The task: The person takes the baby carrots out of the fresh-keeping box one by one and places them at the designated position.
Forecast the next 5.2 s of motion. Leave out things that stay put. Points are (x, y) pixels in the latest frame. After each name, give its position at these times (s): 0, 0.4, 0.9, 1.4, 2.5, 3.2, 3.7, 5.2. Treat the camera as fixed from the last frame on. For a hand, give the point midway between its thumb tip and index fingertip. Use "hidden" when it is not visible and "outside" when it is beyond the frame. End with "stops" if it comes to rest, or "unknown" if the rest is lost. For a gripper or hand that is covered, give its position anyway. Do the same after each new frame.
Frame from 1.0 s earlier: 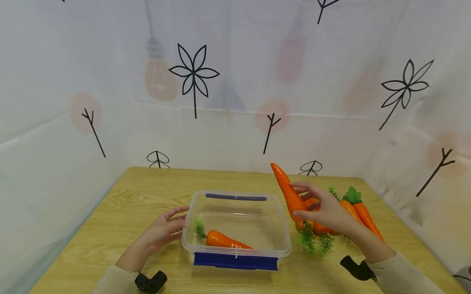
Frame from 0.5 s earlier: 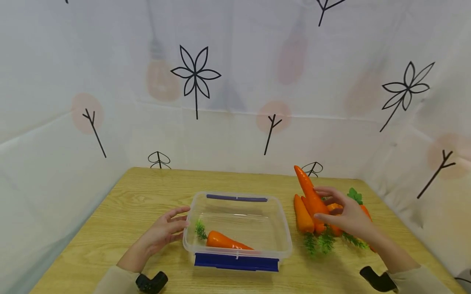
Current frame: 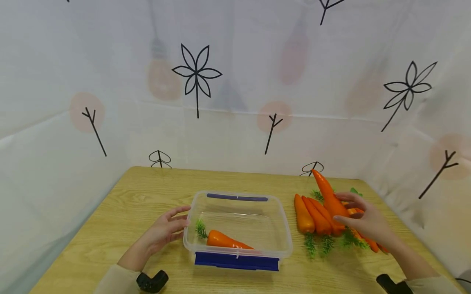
orange toy carrot with green leaves: (330, 199) (350, 203) (371, 209) (387, 222) (387, 232) stops
right hand: (342, 207) (361, 211) (384, 217) (398, 226) (393, 222) (364, 201) (341, 195) (260, 188)

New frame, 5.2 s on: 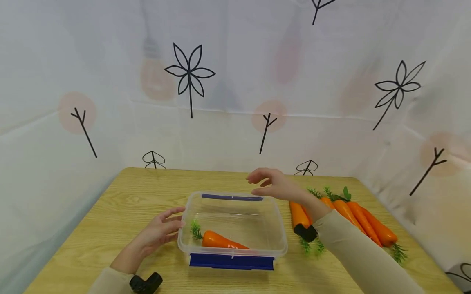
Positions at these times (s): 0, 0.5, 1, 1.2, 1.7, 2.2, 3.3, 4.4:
orange toy carrot with green leaves: (221, 242) (221, 242) (221, 242) (222, 242) (226, 228) (225, 220) (251, 196) (295, 194)
right hand: (255, 187) (226, 202) (218, 231) (219, 240) (224, 228) (223, 219) (253, 188) (300, 185)

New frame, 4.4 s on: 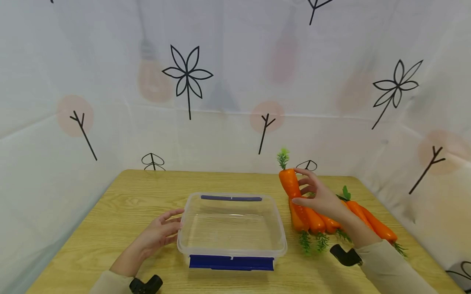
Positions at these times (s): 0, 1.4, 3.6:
orange toy carrot with green leaves: (294, 194) (352, 196) (375, 216)
right hand: (299, 185) (360, 196) (387, 220)

